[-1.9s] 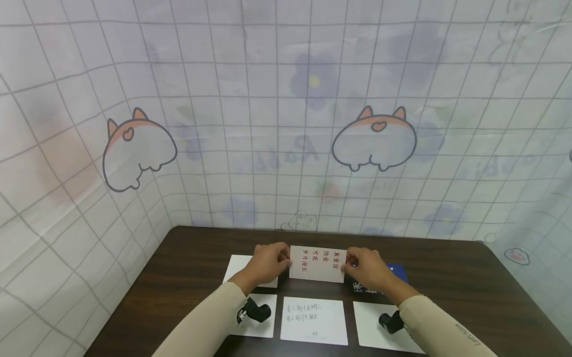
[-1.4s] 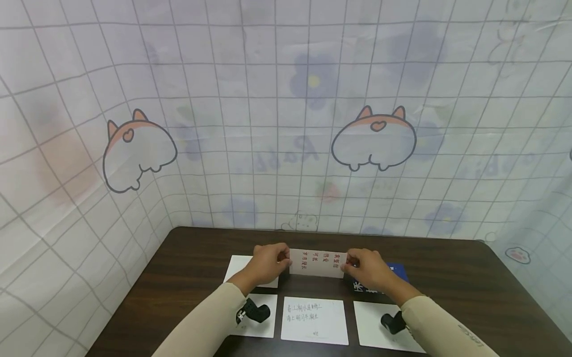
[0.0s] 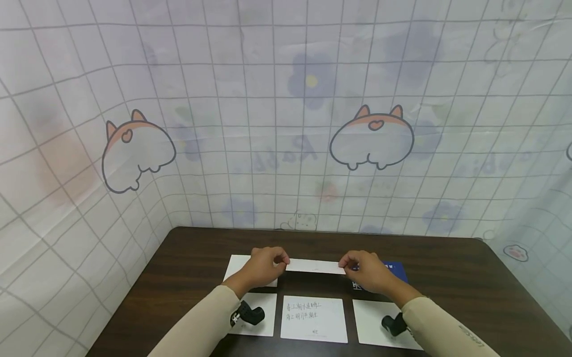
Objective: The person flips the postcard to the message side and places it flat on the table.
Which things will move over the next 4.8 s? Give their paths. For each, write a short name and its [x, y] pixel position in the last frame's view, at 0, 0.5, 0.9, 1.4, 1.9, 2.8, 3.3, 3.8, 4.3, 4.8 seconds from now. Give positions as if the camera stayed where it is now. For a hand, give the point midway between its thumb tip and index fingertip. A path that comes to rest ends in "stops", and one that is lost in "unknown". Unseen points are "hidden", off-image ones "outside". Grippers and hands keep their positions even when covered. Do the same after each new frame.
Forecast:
left hand: [286, 261] [286, 260] [289, 264] [290, 266] [289, 270] [288, 270] [299, 264] [315, 268] [325, 267] [333, 269]
right hand: [340, 266] [338, 265] [336, 266] [334, 269] [332, 272] [332, 273] [339, 269] [347, 268] [357, 267] [365, 268]

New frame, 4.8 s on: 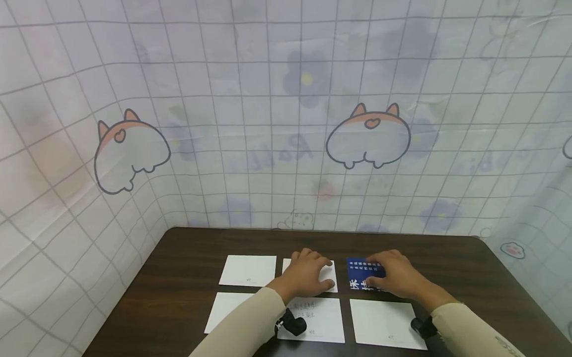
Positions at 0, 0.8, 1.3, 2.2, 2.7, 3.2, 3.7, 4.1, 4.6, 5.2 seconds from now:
left hand: [330, 269] [339, 269] [339, 269] [345, 270] [344, 271] [343, 270] [344, 267] [345, 264] [345, 256] [346, 262]
right hand: [362, 267] [377, 269] [386, 268] [388, 271] [387, 272] [388, 272] [388, 270] [392, 264] [394, 260] [400, 267]

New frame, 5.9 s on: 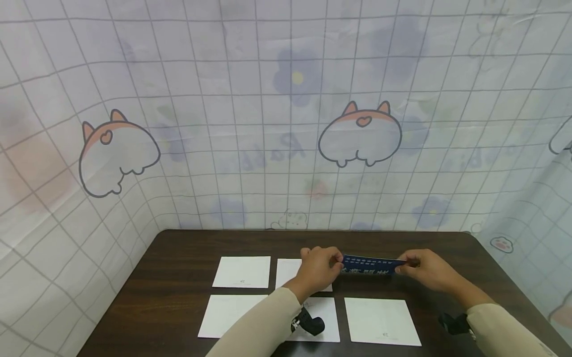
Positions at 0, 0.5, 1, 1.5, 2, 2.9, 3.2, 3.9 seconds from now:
left hand: [340, 260] [338, 262] [342, 264] [343, 267] [343, 270] [342, 275] [341, 274] [325, 265]
right hand: [390, 265] [393, 265] [391, 264] [388, 266] [385, 271] [385, 276] [385, 277] [384, 268]

